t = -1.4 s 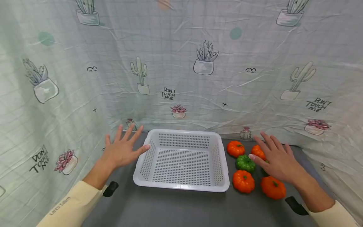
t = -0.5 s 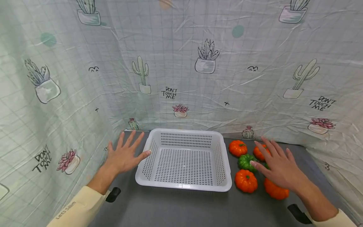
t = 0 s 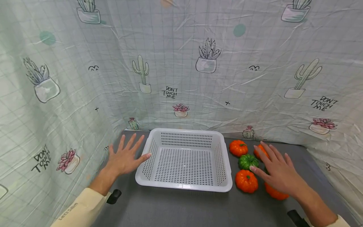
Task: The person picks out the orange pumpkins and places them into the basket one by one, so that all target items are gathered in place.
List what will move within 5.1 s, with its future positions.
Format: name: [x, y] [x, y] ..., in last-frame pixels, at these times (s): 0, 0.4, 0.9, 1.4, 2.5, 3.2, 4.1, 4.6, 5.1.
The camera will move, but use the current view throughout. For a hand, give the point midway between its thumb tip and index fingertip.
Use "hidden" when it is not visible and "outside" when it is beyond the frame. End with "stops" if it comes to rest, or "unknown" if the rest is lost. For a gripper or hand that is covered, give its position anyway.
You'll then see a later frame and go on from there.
right hand: [251, 157] [252, 161] [250, 166] [249, 171] [244, 175] [245, 179] [245, 177] [245, 177] [245, 173]

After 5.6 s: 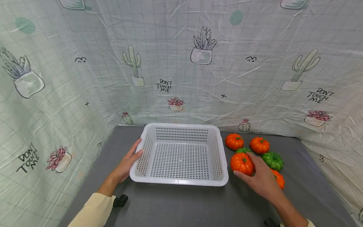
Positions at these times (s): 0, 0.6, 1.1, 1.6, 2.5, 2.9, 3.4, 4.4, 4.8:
orange pumpkin: [242, 164] [238, 158] [232, 155] [225, 153] [214, 145] [210, 142] [203, 138] [189, 135] [183, 135]
right hand: [240, 163] [236, 157] [231, 153] [222, 151] [212, 143] [208, 140] [201, 136] [186, 133] [180, 134]

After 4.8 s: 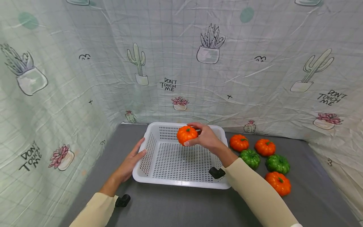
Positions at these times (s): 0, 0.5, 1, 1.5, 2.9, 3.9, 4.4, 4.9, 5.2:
orange pumpkin: [187, 136] [183, 136] [180, 136] [176, 136] [171, 144] [170, 147] stops
right hand: [184, 134] [180, 134] [177, 135] [172, 135] [168, 144] [169, 146] [176, 142] [190, 136] [199, 135]

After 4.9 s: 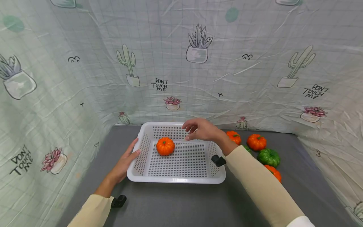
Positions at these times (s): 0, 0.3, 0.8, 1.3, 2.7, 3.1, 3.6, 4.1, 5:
orange pumpkin: [274, 173] [274, 173] [274, 173] [274, 173] [274, 173] [274, 173] [268, 176] [263, 174] [249, 163]
right hand: [182, 134] [191, 133] [206, 134] [227, 141] [276, 170] [273, 174] [268, 174] [263, 172] [248, 162]

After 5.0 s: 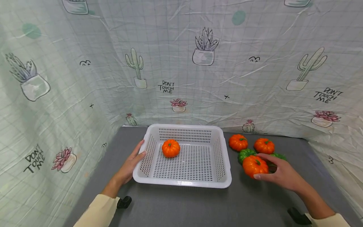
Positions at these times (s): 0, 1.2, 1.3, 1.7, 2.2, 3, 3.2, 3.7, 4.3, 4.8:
orange pumpkin: [255, 167] [237, 161] [235, 161] [229, 161] [219, 161] [204, 159] [202, 157] [195, 156] [188, 155] [182, 154]
right hand: [254, 166] [236, 160] [235, 160] [227, 160] [217, 160] [202, 158] [200, 157] [193, 155] [186, 154] [179, 154]

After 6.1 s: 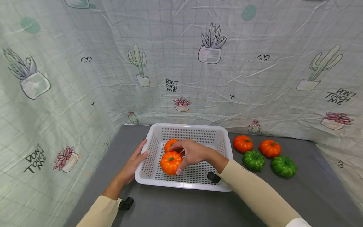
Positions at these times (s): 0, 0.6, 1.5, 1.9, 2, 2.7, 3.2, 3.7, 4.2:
orange pumpkin: [171, 163] [171, 164] [171, 170] stops
right hand: [170, 162] [170, 163] [169, 170] [169, 171] [170, 171] [176, 156] [196, 138] [216, 130] [230, 129]

